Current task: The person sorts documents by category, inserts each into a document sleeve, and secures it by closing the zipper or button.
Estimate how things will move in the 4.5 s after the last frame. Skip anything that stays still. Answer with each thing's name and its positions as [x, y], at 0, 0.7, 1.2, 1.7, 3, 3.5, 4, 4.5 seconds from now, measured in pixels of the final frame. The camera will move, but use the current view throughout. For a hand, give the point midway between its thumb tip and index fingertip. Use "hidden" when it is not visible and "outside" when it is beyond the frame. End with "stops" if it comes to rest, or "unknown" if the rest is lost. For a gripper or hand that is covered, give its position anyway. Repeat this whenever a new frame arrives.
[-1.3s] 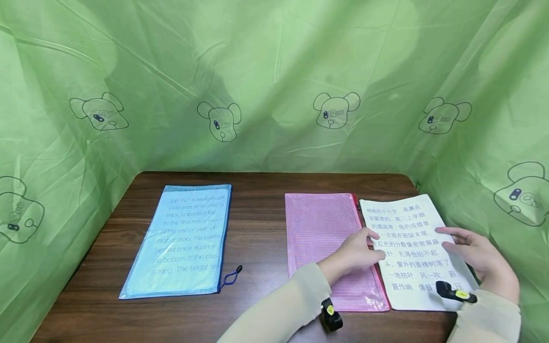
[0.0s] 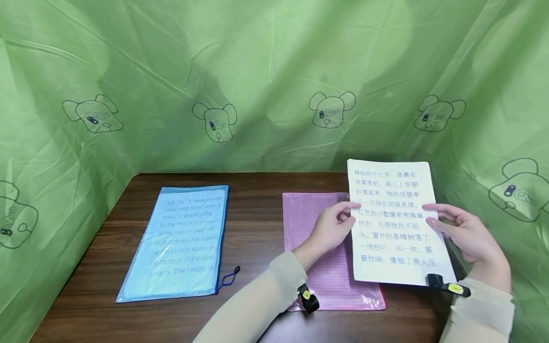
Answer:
pink zipper document sleeve: [330, 257] [327, 252] [315, 243] [281, 233] [273, 230] stops
white document with Chinese text: [395, 222] [391, 215] [390, 215] [377, 216] [370, 220] [369, 222] [368, 225] [365, 226]
left hand: [358, 215] [332, 231] [315, 245] [281, 235] [311, 217] [314, 225] [310, 227] [305, 219]
right hand: [427, 216] [424, 210] [423, 210] [407, 209] [397, 213] [396, 214] [394, 216] [391, 215]

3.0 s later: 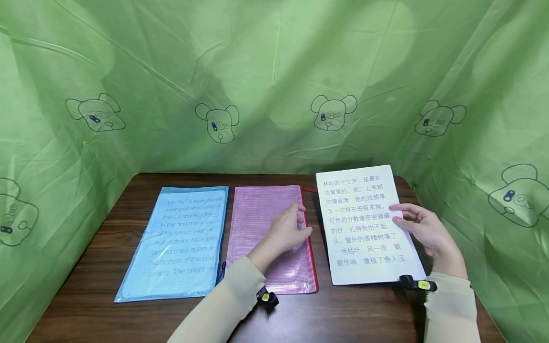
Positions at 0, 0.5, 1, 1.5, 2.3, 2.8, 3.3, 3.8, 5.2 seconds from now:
white document with Chinese text: [365, 224] [364, 226] [363, 229] [360, 229] [357, 231] [351, 236] [344, 230] [342, 226] [331, 224]
right hand: [392, 216] [390, 217] [389, 219] [386, 219] [383, 218] [372, 219] [367, 214] [366, 211] [358, 208]

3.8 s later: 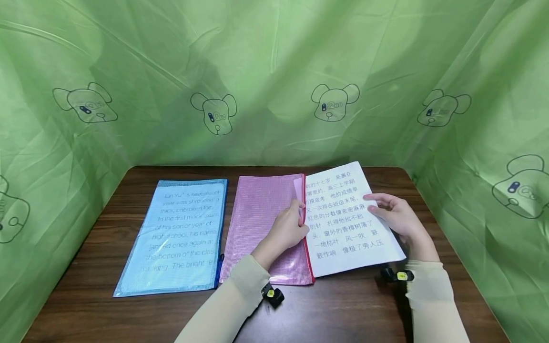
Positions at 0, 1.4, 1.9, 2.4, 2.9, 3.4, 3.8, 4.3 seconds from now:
white document with Chinese text: [342, 219] [331, 217] [326, 217] [322, 216] [317, 218] [310, 218] [303, 220] [302, 222]
right hand: [368, 204] [359, 202] [353, 203] [346, 205] [341, 206] [334, 207] stops

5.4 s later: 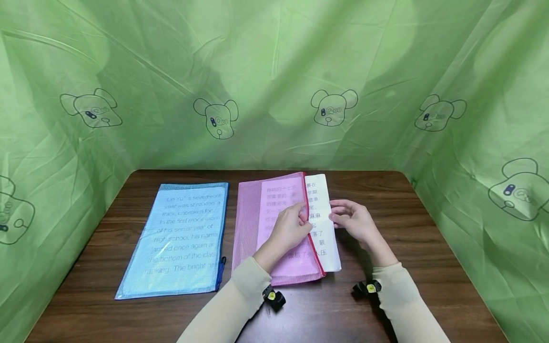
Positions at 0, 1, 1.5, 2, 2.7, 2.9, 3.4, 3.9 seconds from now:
white document with Chinese text: [296, 224] [302, 224] [293, 225] [287, 226] [282, 226] [280, 227] [274, 228] [274, 228]
left hand: [306, 214] [309, 218] [311, 217] [312, 216] [315, 217] [312, 218] [305, 215] [295, 193]
right hand: [330, 210] [334, 212] [326, 213] [320, 213] [316, 218] [317, 218] [326, 212] [326, 200]

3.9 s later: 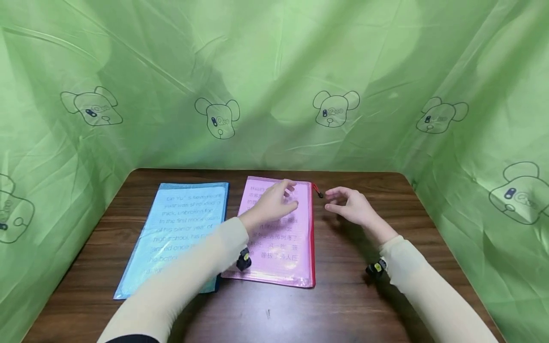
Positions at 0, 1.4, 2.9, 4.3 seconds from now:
pink zipper document sleeve: [272, 230] [276, 234] [277, 244] [273, 243]
white document with Chinese text: [274, 230] [277, 234] [277, 244] [274, 243]
left hand: [295, 194] [296, 186] [295, 183] [288, 179]
right hand: [326, 201] [314, 183] [309, 184] [307, 192]

